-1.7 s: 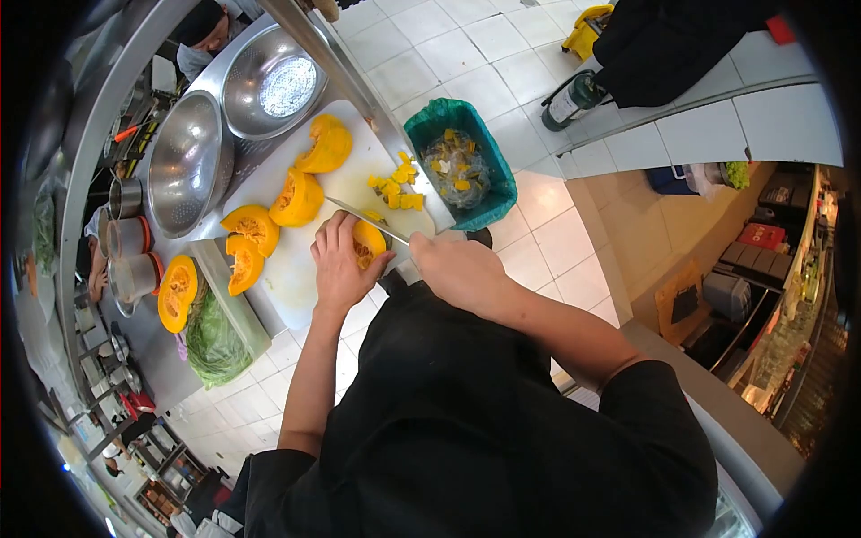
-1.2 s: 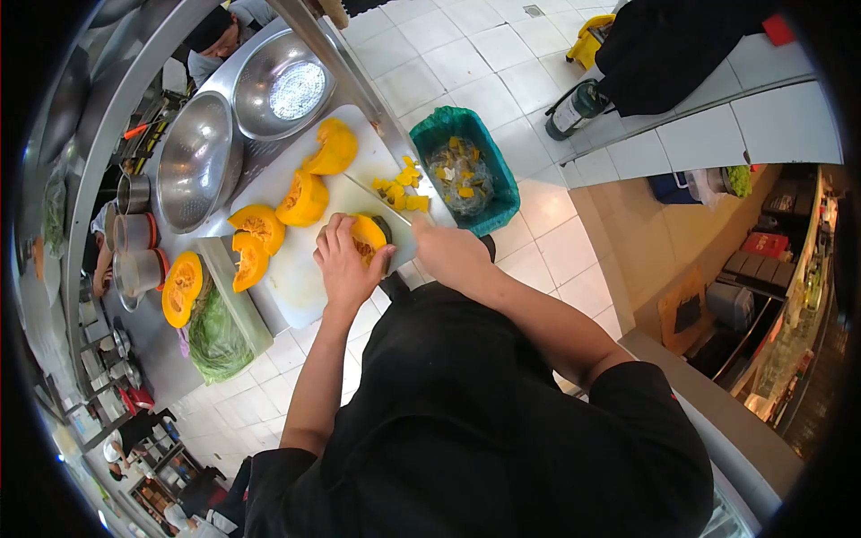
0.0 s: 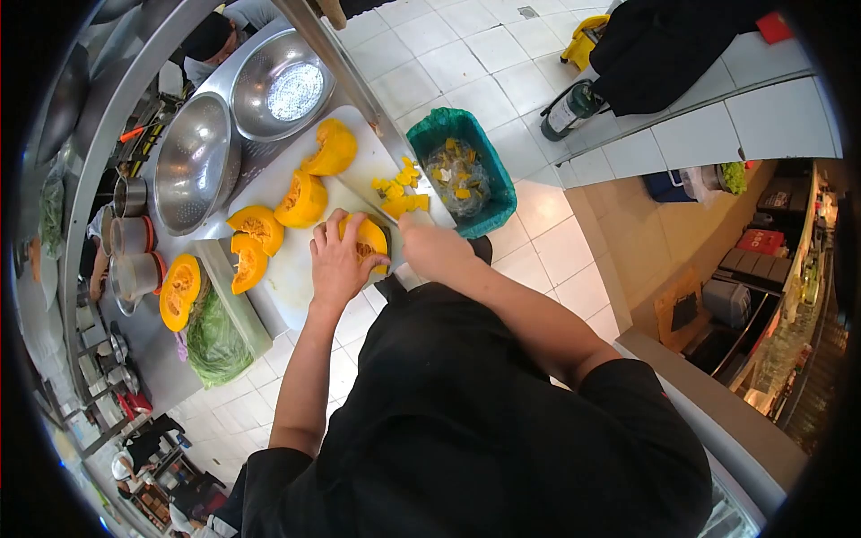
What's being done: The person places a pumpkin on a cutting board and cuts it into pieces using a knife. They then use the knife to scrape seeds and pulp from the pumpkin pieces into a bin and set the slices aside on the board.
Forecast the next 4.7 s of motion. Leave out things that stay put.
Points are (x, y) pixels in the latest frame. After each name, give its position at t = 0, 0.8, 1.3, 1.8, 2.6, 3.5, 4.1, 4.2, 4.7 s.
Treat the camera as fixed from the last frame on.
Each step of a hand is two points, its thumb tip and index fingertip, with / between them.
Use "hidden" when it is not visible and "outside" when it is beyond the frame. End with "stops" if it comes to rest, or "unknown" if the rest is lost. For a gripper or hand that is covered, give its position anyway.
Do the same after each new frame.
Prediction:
large kitchen knife: (375, 210) (377, 235) (372, 217) (380, 233) (375, 221) (360, 211) (385, 223) (375, 214) (425, 184)
pile of pumpkin peel scraps: (401, 190) (401, 190) (401, 190) (401, 190) (401, 190) (401, 190) (401, 190) (405, 190) (449, 165)
left hand: (386, 259)/(360, 216) (379, 249)/(354, 216) (378, 250)/(350, 224) (376, 251)/(361, 224) (376, 247)/(361, 225) (366, 238)/(356, 219) (368, 237)/(362, 218) (368, 236)/(359, 216) (383, 257)/(373, 224)
right hand: (412, 244)/(412, 234) (423, 274)/(426, 267) (412, 252)/(417, 242) (420, 274)/(425, 262) (415, 254)/(418, 245) (396, 239)/(401, 229) (421, 255)/(426, 248) (409, 245)/(416, 233) (451, 216)/(454, 207)

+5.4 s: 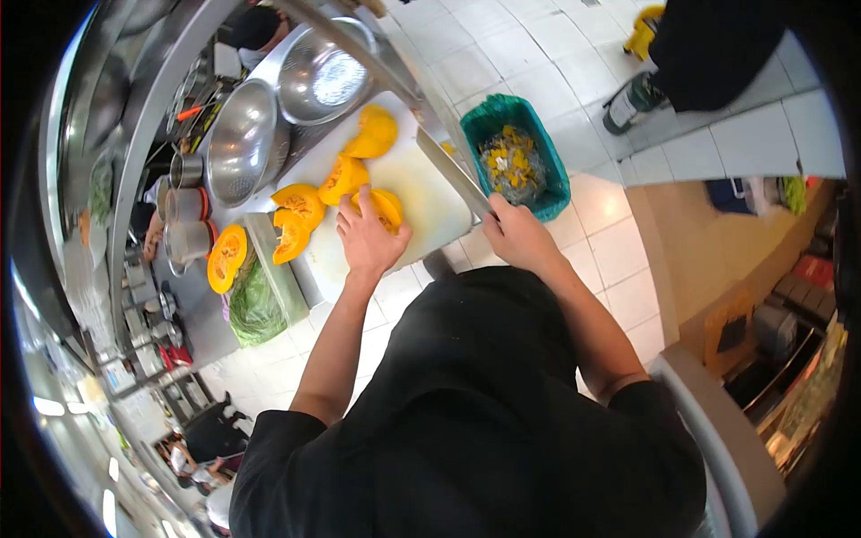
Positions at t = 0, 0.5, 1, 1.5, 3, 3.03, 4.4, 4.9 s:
large kitchen knife: (457, 178) (430, 193) (431, 188) (432, 195) (471, 183) (475, 182) (563, 239) (462, 197)
peeled pumpkin chunk: (382, 211) (346, 231) (317, 198) (327, 167) stops
pumpkin wedge with green rind: (301, 203) (301, 203) (301, 203) (301, 203) (366, 252) (365, 252) (395, 213) (396, 218)
left hand: (400, 225)/(363, 185) (360, 250)/(319, 214) (297, 187)/(291, 172) (337, 170)/(305, 153) (335, 233)/(335, 232) (337, 231)/(337, 230) (397, 215)/(388, 193) (404, 234)/(395, 206)
right hand: (489, 219)/(496, 214) (461, 224)/(473, 222) (461, 225)/(476, 225) (463, 232)/(477, 230) (487, 218)/(489, 222) (489, 216)/(490, 220) (568, 253)/(568, 266) (484, 238)/(486, 223)

